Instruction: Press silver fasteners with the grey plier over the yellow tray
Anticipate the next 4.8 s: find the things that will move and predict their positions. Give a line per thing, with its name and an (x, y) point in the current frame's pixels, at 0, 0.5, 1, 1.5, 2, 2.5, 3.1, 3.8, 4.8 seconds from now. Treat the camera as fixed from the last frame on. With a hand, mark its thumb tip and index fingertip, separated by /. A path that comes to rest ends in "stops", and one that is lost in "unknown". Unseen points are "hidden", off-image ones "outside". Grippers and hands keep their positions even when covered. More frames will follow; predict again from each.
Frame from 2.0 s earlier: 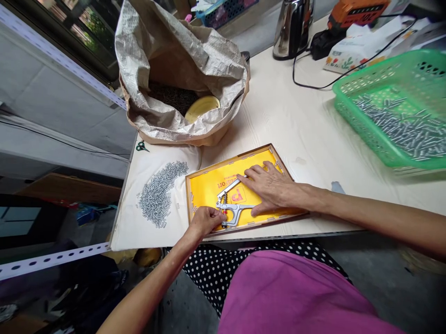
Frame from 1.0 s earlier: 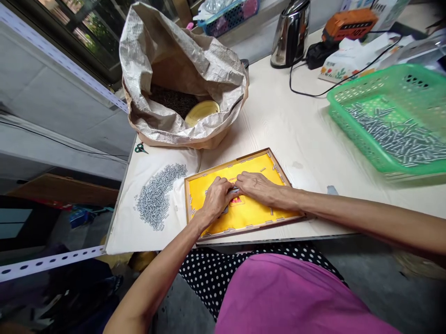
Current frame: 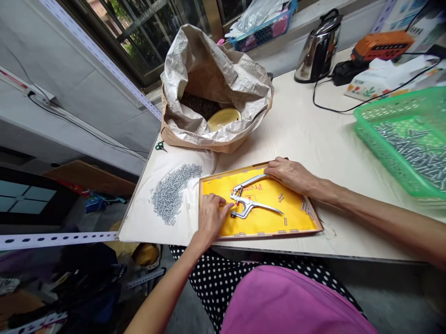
grey metal plier: (247, 201) (244, 207) (241, 211) (242, 210) (241, 210) (241, 210) (239, 219) (243, 212) (235, 194)
small silver fastener: hidden hidden hidden hidden (227, 209) (228, 218) (227, 226) hidden hidden
left hand: (231, 203)/(227, 205) (190, 190)/(191, 195) (189, 181)/(190, 182) (189, 181)/(192, 186) (230, 209)/(225, 210) (232, 217)/(227, 221) (228, 225)/(225, 230) (247, 216)/(244, 194) (259, 207)/(259, 204)
right hand: (266, 175)/(266, 178) (262, 179)/(261, 183) (258, 182)/(258, 187) (257, 181)/(259, 187) (257, 181)/(259, 185) (258, 183)/(259, 186) (256, 203)/(259, 195) (251, 213)/(248, 194) (256, 179)/(255, 178)

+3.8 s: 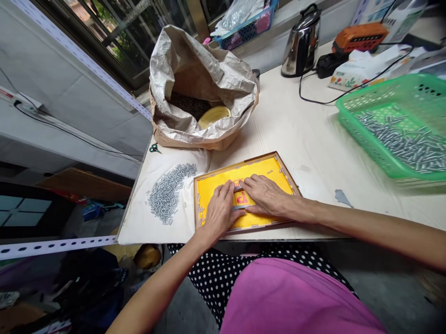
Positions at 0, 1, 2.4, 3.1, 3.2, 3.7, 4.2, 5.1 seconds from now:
grey metal plier: (237, 206) (229, 189) (247, 203) (247, 202) (247, 201) (246, 201) (245, 201) (245, 207)
small silver fastener: hidden hidden hidden hidden hidden (203, 198) (234, 209) (233, 216)
left hand: (241, 209)/(237, 188) (252, 200)/(252, 197) (181, 186)/(184, 187) (174, 198)/(176, 200) (175, 200)/(177, 201) (204, 199)/(203, 198) (238, 206)/(232, 212) (238, 215)/(231, 221)
right hand: (245, 206)/(241, 188) (248, 173)/(248, 173) (258, 173)/(255, 176) (258, 172)/(256, 176) (258, 172)/(256, 176) (256, 173)/(256, 176) (256, 172)/(255, 175) (256, 183)/(257, 182)

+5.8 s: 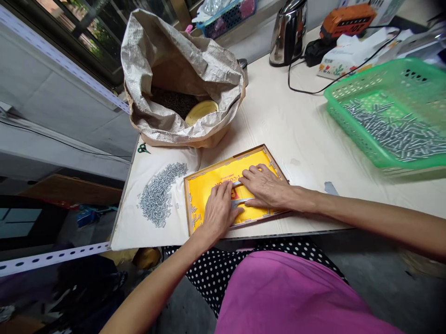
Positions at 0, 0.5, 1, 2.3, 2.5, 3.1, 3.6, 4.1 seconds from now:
grey metal plier: (236, 201) (235, 191) (234, 189) (238, 197) (237, 200) (233, 207) stops
left hand: (239, 207)/(235, 186) (242, 194)/(237, 178) (242, 187)/(236, 189) (220, 202)/(215, 200) (194, 206)/(199, 203) (172, 186)/(176, 189) (167, 185)/(171, 185) (218, 210)/(216, 216)
right hand: (245, 201)/(244, 185) (242, 194)/(237, 180) (239, 186)/(241, 187) (255, 169)/(254, 172) (253, 171)/(251, 174) (241, 178)/(244, 180) stops

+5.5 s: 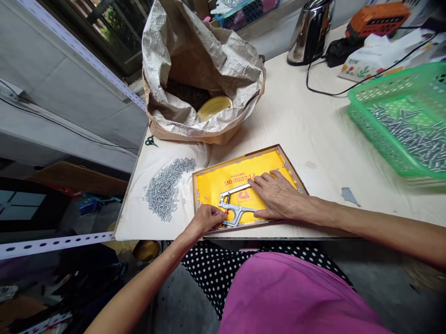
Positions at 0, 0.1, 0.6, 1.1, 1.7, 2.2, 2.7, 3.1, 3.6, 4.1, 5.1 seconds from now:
grey metal plier: (237, 209) (237, 208) (240, 197) (241, 188) (230, 193) (248, 197) (247, 201) (245, 199) (242, 194) (242, 194) (246, 198)
small silver fastener: hidden hidden hidden hidden hidden hidden hidden hidden (191, 183) (175, 202) (210, 207)
left hand: (228, 215)/(219, 223) (227, 216)/(219, 225) (240, 200)/(237, 182) (242, 190)/(238, 191) (253, 202)/(255, 197) (187, 180)/(191, 177) (186, 171)/(187, 171) (182, 180)/(184, 177) (193, 185)/(190, 178) (175, 200)/(170, 196) (231, 210)/(233, 211)
right hand: (254, 211)/(251, 186) (255, 211)/(254, 190) (246, 198)/(242, 183) (246, 185)/(246, 187) (245, 169)/(245, 171) (258, 166)/(257, 171) (258, 170)/(254, 173) (250, 200)/(253, 195) (188, 184)/(198, 189) (174, 196)/(179, 204) (259, 196)/(262, 199)

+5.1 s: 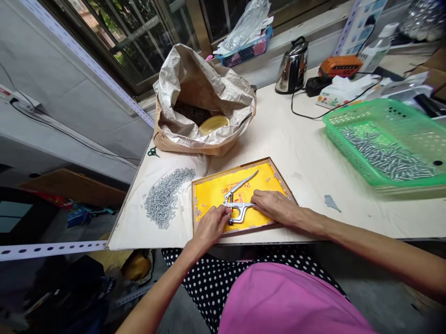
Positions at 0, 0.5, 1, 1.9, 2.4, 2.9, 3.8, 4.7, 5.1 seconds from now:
grey metal plier: (241, 205) (235, 205) (235, 207) (236, 207) (241, 207) (240, 198) (230, 200) (242, 213) (240, 212)
small silver fastener: (208, 212) (224, 215) (227, 218) (227, 220) hidden hidden hidden hidden hidden
left hand: (228, 216)/(229, 217) (227, 213)/(224, 218) (234, 217)/(224, 225) (232, 217)/(222, 229) (244, 210)/(239, 190) (241, 204)/(238, 199) (244, 207)/(245, 204) (174, 196)/(179, 196) (177, 192)/(180, 195)
right hand: (253, 203)/(256, 206) (251, 204)/(248, 207) (252, 206)/(248, 208) (245, 208)/(240, 188) (248, 209)/(238, 191) (247, 196)/(246, 197) (244, 180)/(247, 185) stops

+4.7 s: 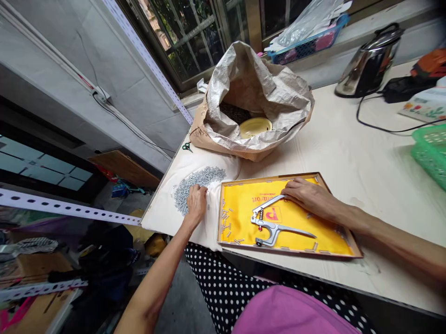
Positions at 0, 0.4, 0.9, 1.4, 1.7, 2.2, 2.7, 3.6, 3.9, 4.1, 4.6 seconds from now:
grey metal plier: (273, 226) (271, 225) (270, 227) (264, 215) (264, 217) (265, 224) (264, 223) (268, 208) (256, 209) (255, 210) (255, 213)
small silver fastener: hidden hidden (257, 230) (253, 222) (252, 226) (249, 230) hidden hidden hidden hidden hidden
left hand: (204, 192)/(208, 193) (207, 188)/(209, 192) (259, 227)/(253, 233) (257, 221)/(250, 227) (253, 225)/(252, 230) (252, 229)/(250, 234) (262, 228)/(259, 214) (269, 210)/(268, 201) (286, 227)/(287, 220) (289, 232)/(291, 222) (200, 193)/(202, 197)
right hand: (286, 195)/(285, 201) (282, 195)/(282, 200) (288, 196)/(287, 200) (279, 187)/(278, 189) (279, 189)/(278, 192) (281, 234)/(275, 194) (280, 230)/(278, 212) (273, 210)/(273, 196) (276, 188)/(275, 189) (276, 185)/(275, 188) (274, 220)/(277, 221)

